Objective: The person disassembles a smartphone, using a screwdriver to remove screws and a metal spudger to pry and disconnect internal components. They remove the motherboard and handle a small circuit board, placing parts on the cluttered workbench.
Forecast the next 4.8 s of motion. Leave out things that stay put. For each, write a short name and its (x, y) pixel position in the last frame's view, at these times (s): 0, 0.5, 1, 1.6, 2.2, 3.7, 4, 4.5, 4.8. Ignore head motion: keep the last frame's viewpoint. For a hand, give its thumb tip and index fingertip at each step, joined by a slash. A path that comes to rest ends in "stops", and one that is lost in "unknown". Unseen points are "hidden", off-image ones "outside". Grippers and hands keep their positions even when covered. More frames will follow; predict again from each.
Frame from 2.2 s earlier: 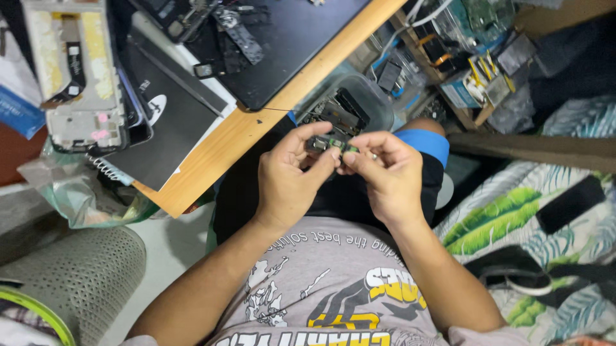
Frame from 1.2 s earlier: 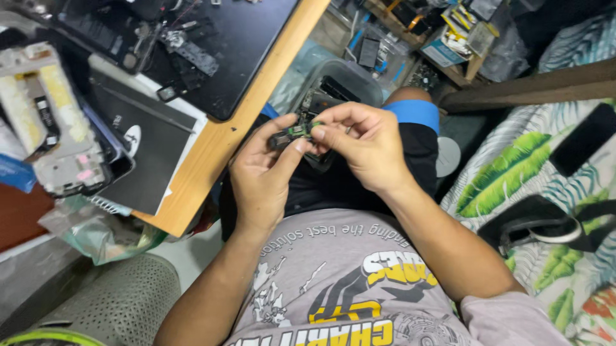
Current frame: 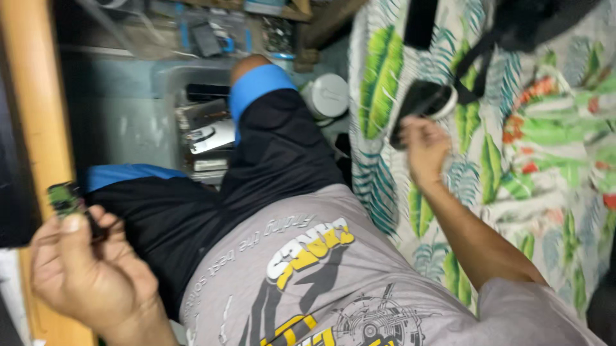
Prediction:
small green circuit board with black housing and wire: (69, 203) (93, 189) (101, 184) (95, 181) (91, 155) (1, 209) (10, 213) (13, 216) (22, 215)
left hand: (71, 218)/(70, 221) (100, 206)/(102, 211) (108, 200)/(108, 198) (102, 201)/(108, 205) (84, 171)/(87, 157) (19, 217)/outside (16, 220)/outside (10, 222)/(9, 202) (24, 219)/(29, 200)
right hand: (411, 121)/(407, 123) (430, 131)/(424, 133) (419, 147)/(418, 150) (412, 150)/(410, 150) (331, 144)/(331, 135) (37, 197)/(21, 190) (43, 203)/(25, 198) (43, 207)/(29, 204) (49, 210)/(28, 203)

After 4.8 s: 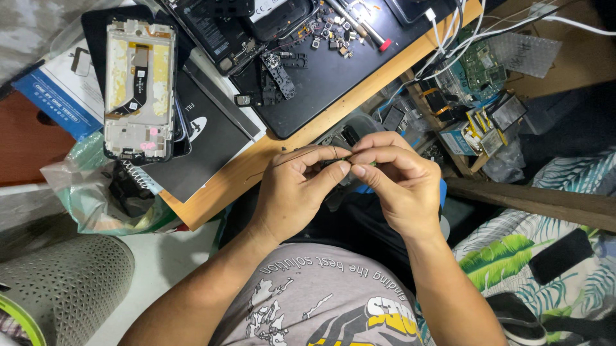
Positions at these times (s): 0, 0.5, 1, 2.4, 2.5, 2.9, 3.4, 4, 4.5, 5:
small green circuit board with black housing and wire: (341, 161) (352, 172) (346, 170) (367, 208) (369, 209) (362, 193) (347, 167) (355, 165) (363, 168) (462, 143)
left hand: (346, 167)/(348, 157) (356, 186)/(354, 161) (352, 182)/(344, 162) (353, 205)/(354, 199) (355, 206)/(356, 200) (358, 198)/(351, 186) (342, 170)/(339, 178) (353, 166)/(347, 177) (363, 163)/(357, 171) (342, 198)/(340, 165)
right hand: (355, 172)/(357, 162) (364, 176)/(387, 130) (361, 176)/(369, 172) (370, 203)/(375, 202) (376, 206)/(376, 203) (363, 190)/(361, 186) (352, 178)/(349, 173) (362, 174)/(358, 171) (373, 177)/(369, 170) (464, 156)/(465, 153)

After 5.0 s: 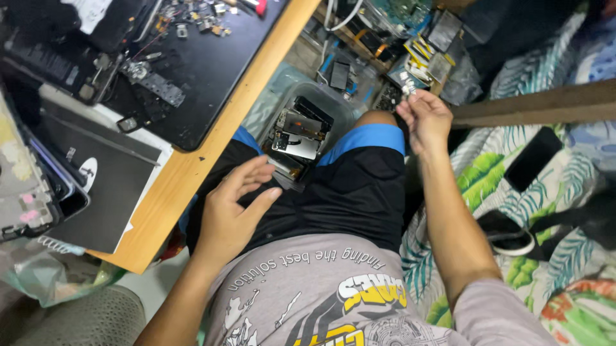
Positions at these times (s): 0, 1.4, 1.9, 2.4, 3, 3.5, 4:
phone display frame with yellow adhesive and flex cable: (12, 168) (12, 168) (12, 168) outside (164, 194) (195, 195) (207, 193)
left hand: (276, 192)/(263, 157) (236, 187)/(230, 169) (178, 248)/(160, 253) (6, 229)/outside (122, 224)/(137, 207) (159, 205)/(187, 203) (159, 207)/(185, 212)
right hand: (413, 96)/(414, 93) (353, 68)/(354, 66) (164, 175)/(163, 167) outside (162, 197)/(163, 186) (188, 251)/(159, 248) (190, 239)/(196, 240)

